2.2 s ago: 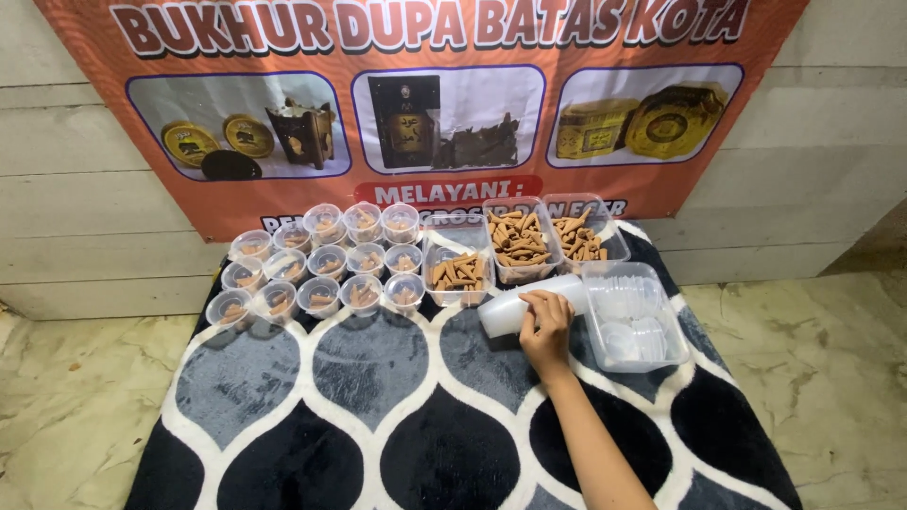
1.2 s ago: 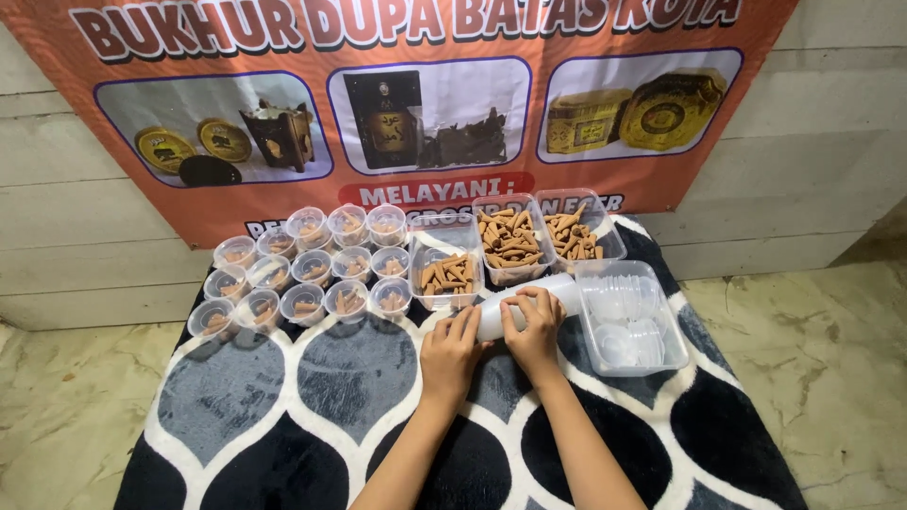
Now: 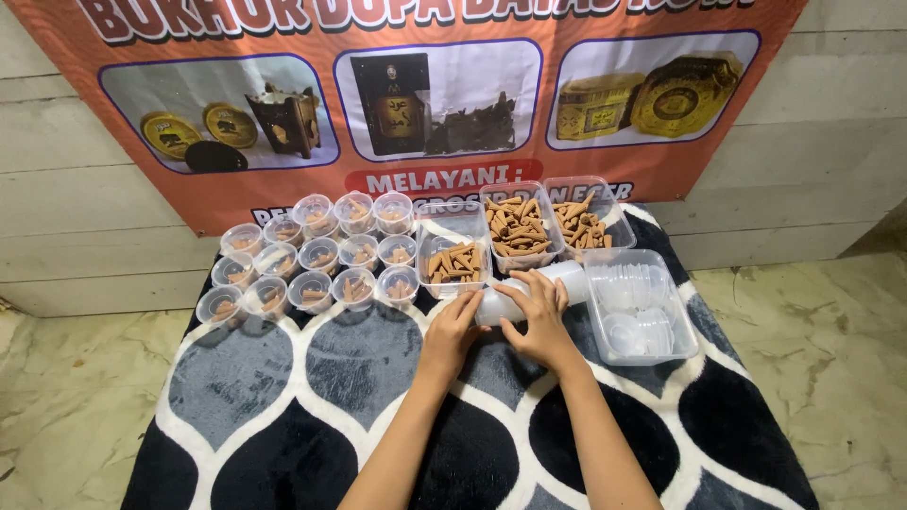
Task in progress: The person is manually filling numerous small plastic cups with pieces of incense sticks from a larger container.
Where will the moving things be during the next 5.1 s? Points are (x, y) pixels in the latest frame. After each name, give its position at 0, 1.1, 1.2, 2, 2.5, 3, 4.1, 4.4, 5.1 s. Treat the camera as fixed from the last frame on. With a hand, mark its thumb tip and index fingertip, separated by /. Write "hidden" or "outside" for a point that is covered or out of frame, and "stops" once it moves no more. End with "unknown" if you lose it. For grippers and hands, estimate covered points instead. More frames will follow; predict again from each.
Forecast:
small clear plastic cup: (476, 307) (468, 318) (463, 323) (473, 328) (463, 322) (462, 322) stops
left hand: (490, 327)/(482, 292) (474, 348)/(456, 306) (469, 353)/(452, 310) (484, 359)/(467, 311) (470, 350)/(450, 306) (471, 349)/(448, 309) stops
right hand: (500, 324)/(494, 290) (515, 327)/(508, 285) (515, 328)/(508, 287) (488, 288)/(475, 268) (454, 274)/(455, 280) (445, 273)/(456, 282) (456, 327)/(450, 324) (457, 330)/(453, 330) (458, 332)/(454, 331)

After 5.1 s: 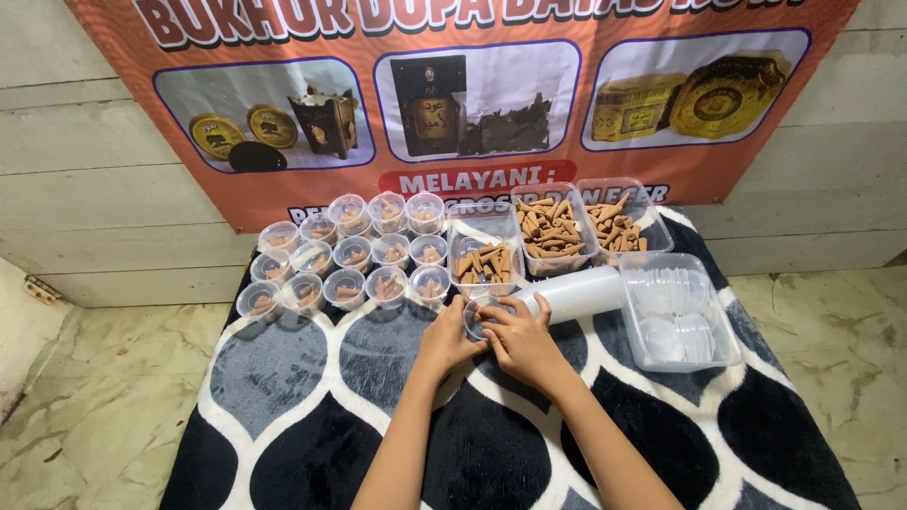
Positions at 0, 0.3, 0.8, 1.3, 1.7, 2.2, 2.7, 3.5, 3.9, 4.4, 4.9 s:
brown incense cone: hidden hidden hidden hidden hidden hidden (498, 282) (479, 292) (479, 320) stops
right hand: (485, 332)/(480, 330) (486, 331)/(480, 327) (494, 263)/(486, 251) (476, 261)/(485, 269) (467, 267)/(492, 282) (485, 281)/(503, 295) (507, 289)/(495, 278) (489, 301)/(478, 294) (487, 322)/(480, 321) (488, 321)/(482, 325) (499, 301)/(486, 284)

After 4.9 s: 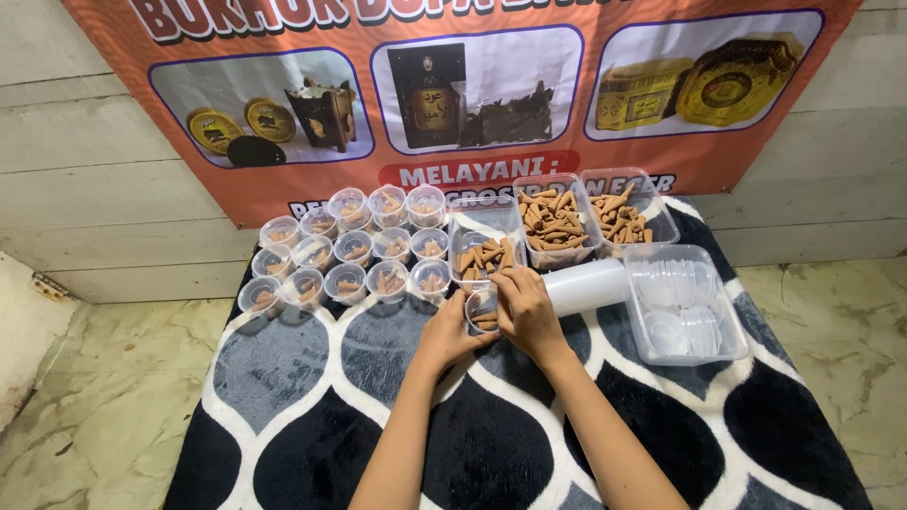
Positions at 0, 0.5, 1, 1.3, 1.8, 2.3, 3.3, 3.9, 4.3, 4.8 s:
brown incense cone: hidden hidden hidden hidden hidden hidden (481, 276) (492, 279) (493, 302) (482, 313)
right hand: (501, 295)/(487, 278) (505, 291)/(493, 277) (480, 279)/(484, 288) (475, 280)/(476, 284) (473, 280)/(475, 283) (466, 284)/(480, 299) (480, 280)/(474, 279) (496, 285)/(487, 280) (490, 309)/(484, 307) (489, 315)/(476, 310)

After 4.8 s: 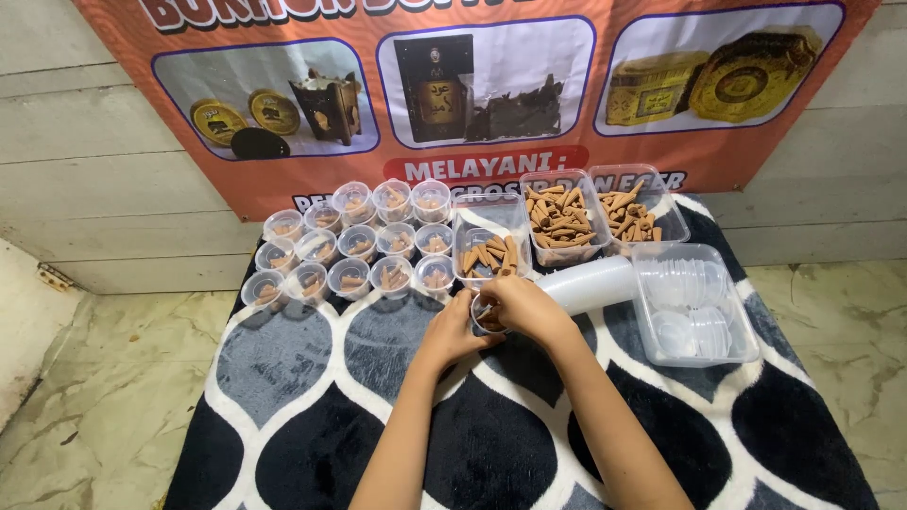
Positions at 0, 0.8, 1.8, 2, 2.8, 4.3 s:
right hand: (494, 313)/(482, 309) (507, 266)/(499, 259) (499, 271)/(502, 268) (502, 273)/(505, 272) (500, 274)/(504, 278) (495, 265)/(500, 269)

